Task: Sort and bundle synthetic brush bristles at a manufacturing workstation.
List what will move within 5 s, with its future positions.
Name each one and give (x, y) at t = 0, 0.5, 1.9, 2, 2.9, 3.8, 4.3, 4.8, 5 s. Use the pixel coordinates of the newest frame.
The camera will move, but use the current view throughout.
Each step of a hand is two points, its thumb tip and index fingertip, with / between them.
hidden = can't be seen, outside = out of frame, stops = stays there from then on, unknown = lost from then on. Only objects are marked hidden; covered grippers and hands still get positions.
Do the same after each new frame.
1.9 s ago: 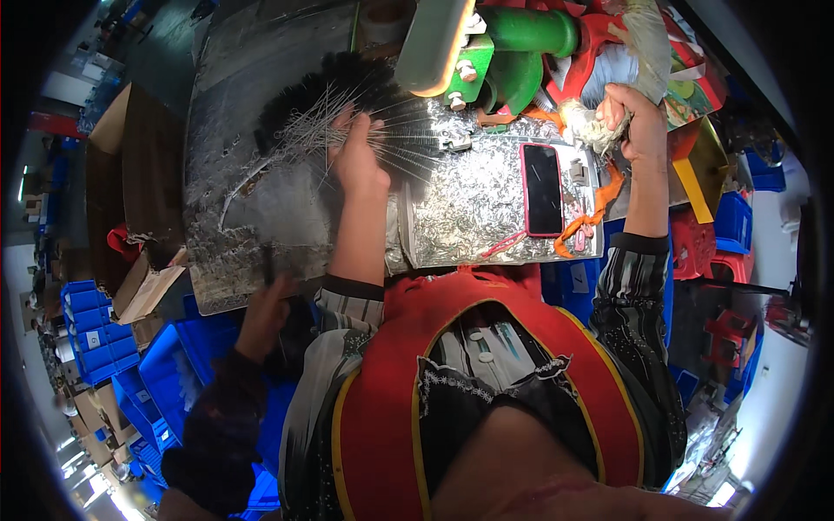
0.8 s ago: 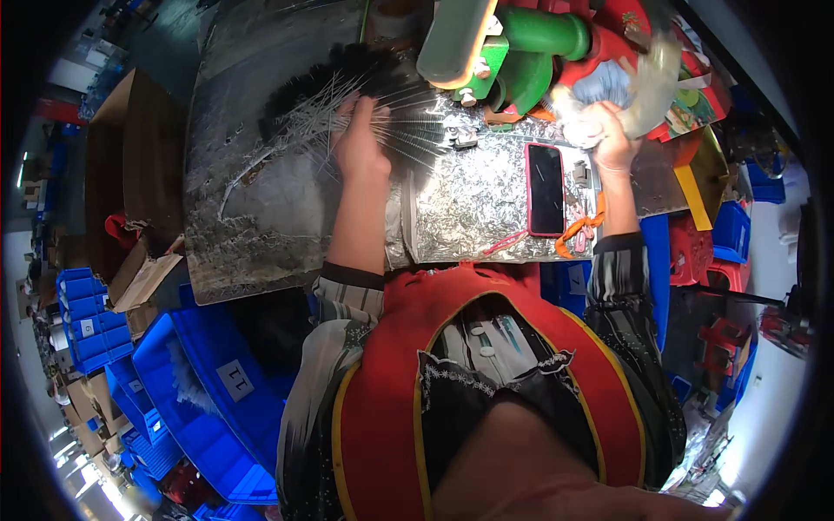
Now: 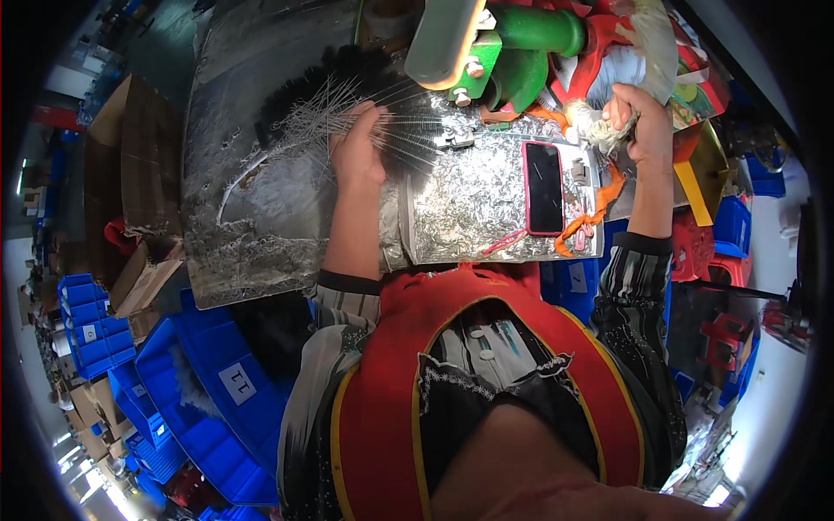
left hand: (376, 112)/(370, 103) (385, 101)/(374, 98) (375, 108)/(364, 99) (368, 108)/(355, 99) (372, 101)/(359, 94) (367, 103)/(352, 97) (369, 93)/(357, 87) (389, 92)/(384, 90) (398, 97)/(389, 96)
right hand: (620, 84)/(632, 114) (623, 91)/(629, 107) (602, 103)/(603, 124) (600, 101)/(602, 124) (595, 102)/(596, 119) (605, 100)/(608, 124) (630, 71)/(645, 105) (608, 106)/(602, 104) (625, 79)/(642, 103)

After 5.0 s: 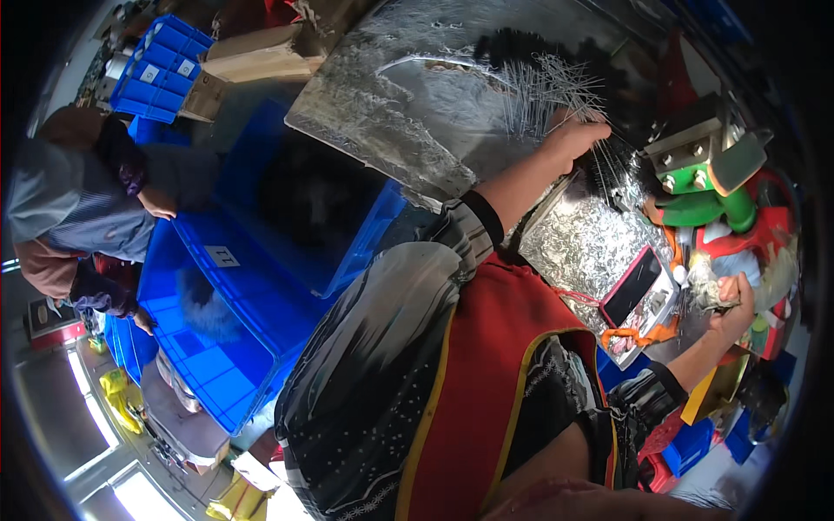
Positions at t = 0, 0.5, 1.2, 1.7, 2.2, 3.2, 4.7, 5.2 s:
left hand: (608, 131)/(599, 123) (584, 122)/(584, 112) (590, 124)/(588, 111) (584, 119)/(582, 106) (596, 119)/(593, 107) (592, 113)/(590, 102) (600, 122)/(594, 106) (598, 122)/(592, 103)
right hand: (741, 273)/(736, 298) (732, 267)/(723, 287) (734, 272)/(724, 293) (743, 272)/(733, 298) (726, 271)/(715, 289) (739, 273)/(729, 297) (724, 272)/(713, 288) (740, 272)/(731, 296)

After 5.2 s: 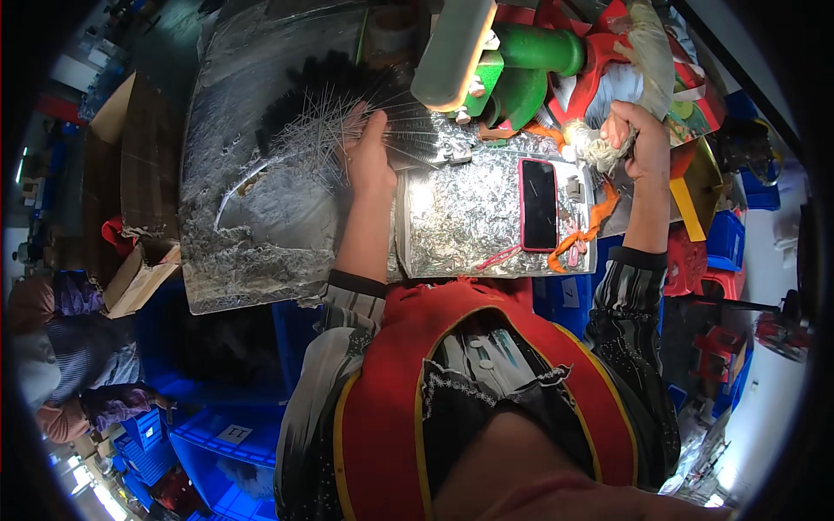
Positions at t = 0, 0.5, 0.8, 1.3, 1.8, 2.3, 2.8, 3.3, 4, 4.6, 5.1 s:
left hand: (384, 114)/(369, 103) (380, 111)/(365, 103) (382, 111)/(364, 103) (380, 108)/(363, 105) (377, 108)/(359, 101) (372, 101)/(358, 98) (378, 99)/(366, 91) (383, 100)/(370, 94) (376, 102)/(361, 98) (375, 100)/(372, 101) (363, 100)/(362, 102)
right hand: (618, 101)/(628, 131) (608, 113)/(614, 139) (616, 106)/(625, 135) (619, 105)/(627, 136) (594, 123)/(598, 146) (616, 95)/(630, 127) (611, 107)/(620, 137) (623, 95)/(637, 128) (622, 96)/(636, 128) (600, 119)/(603, 141) (604, 122)/(607, 147)

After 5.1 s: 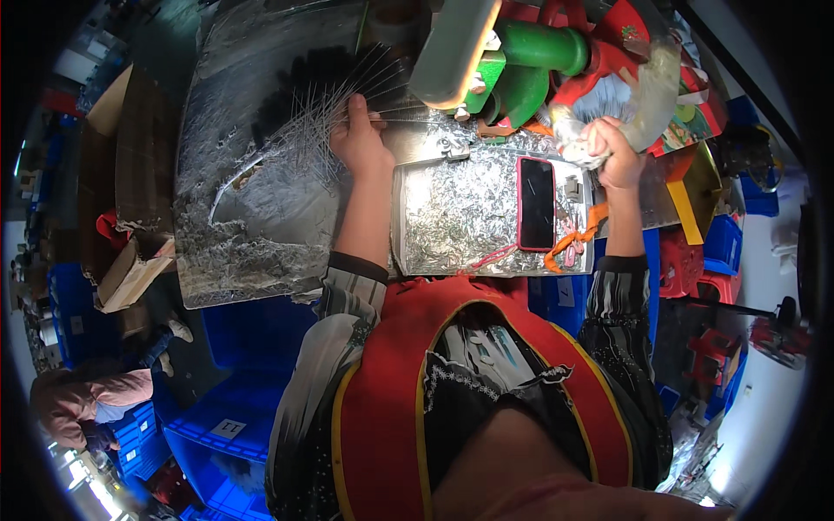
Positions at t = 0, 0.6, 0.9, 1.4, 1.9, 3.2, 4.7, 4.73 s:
large bundle of black wire-stem brushes: (332, 99) (328, 100) (330, 99) (333, 99) (322, 109) (316, 123) (318, 111) (318, 110)
small bundle of black wire-stem brushes: hidden hidden hidden hidden hidden (208, 147) (208, 182) (208, 182)
left hand: (360, 96)/(359, 98) (358, 94)/(357, 97) (357, 96)/(355, 99) (361, 96)/(360, 95) (348, 109)/(350, 112) (213, 184)/(191, 166) (329, 137)/(308, 127) (327, 137)/(312, 127)
right hand: (603, 122)/(606, 147) (598, 123)/(597, 141) (621, 102)/(631, 134) (625, 96)/(637, 130) (587, 120)/(589, 141) (589, 124)/(592, 128) (330, 124)/(338, 126) (329, 125)/(336, 126)

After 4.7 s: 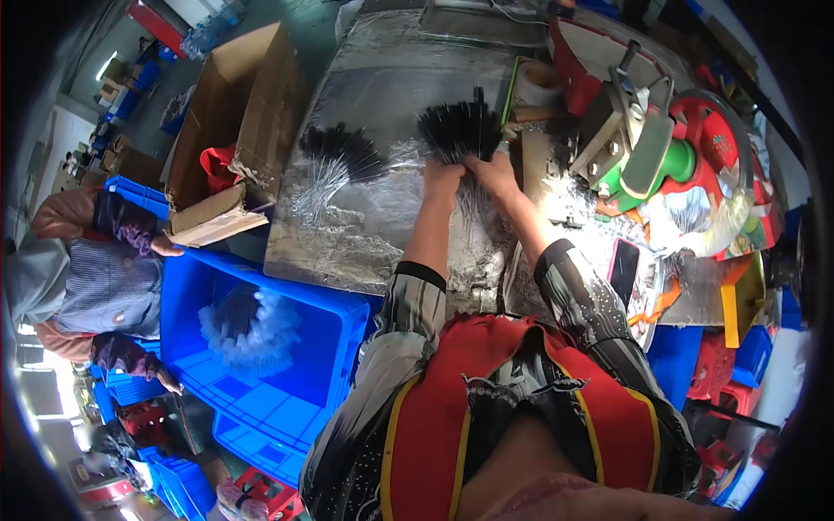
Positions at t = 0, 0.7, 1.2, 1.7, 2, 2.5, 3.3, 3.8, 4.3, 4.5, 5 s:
large bundle of black wire-stem brushes: (461, 141) (473, 160) (468, 171) (469, 167) (466, 169) (470, 162) stops
small bundle of black wire-stem brushes: (336, 164) (336, 164) (340, 161) (343, 156) (345, 154) (360, 102) stops
red handwheel with cloth-wrapped handle: (711, 193) (711, 193) (711, 193) (711, 193) (711, 193) (711, 193) (712, 207) (719, 198) (704, 207) (693, 198) (691, 199)
left hand: (462, 168)/(447, 153) (470, 177)/(462, 183) (326, 154)/(323, 153) (330, 155)/(330, 152) (335, 143)/(332, 141) (367, 101)/(363, 97) (543, 173)/(542, 166) (546, 171)/(546, 165) (549, 178)/(551, 172) (493, 166)/(494, 154) (400, 177)/(389, 159)
right hand: (468, 158)/(470, 161) (481, 179)/(481, 177) (476, 198)/(486, 205) (476, 198)/(486, 206) (475, 200)/(487, 208) (533, 252)/(535, 238) (690, 220)/(688, 232) (708, 208)/(709, 235) (684, 243)/(680, 241) (679, 231)/(676, 244) (679, 227)/(677, 239)

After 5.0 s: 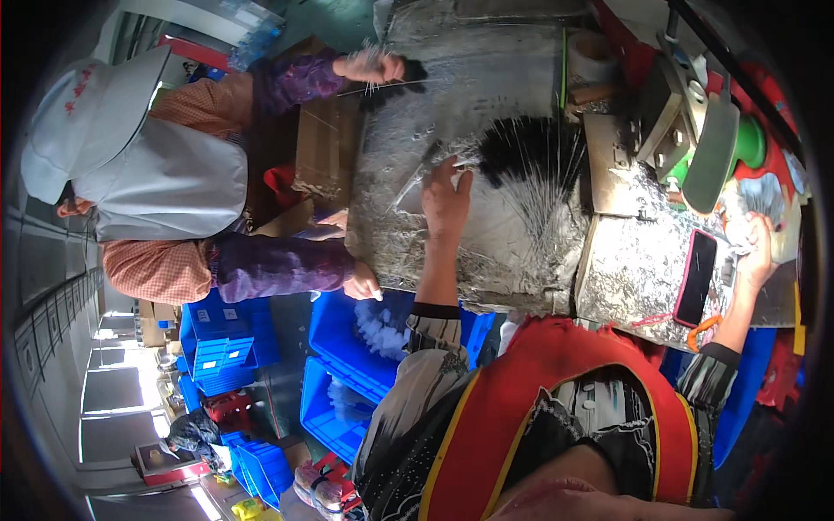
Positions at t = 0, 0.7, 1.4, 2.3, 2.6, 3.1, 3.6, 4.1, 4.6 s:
large bundle of black wire-stem brushes: (534, 164) (540, 164) (529, 171) (523, 181) (459, 176) (466, 165) (504, 181) (482, 181) (520, 275)
half bundle of black wire-stem brushes: hidden hidden hidden hidden (596, 141) (599, 124) (570, 118) hidden hidden
left hand: (469, 175)/(455, 157) (559, 190)/(504, 162) (536, 183)/(537, 173) (535, 201)/(537, 191) (508, 194)/(507, 179) (509, 202)/(487, 183) (522, 196)/(526, 192) (533, 199)/(527, 196) (536, 226)/(530, 207)
right hand: (758, 221)/(757, 236) (596, 246)/(595, 237) (543, 191)/(541, 193) (555, 210)/(547, 200) (568, 183)/(566, 185) (564, 175)/(558, 168) (556, 185)/(551, 194) (542, 252)/(535, 224) (545, 215)/(536, 167)

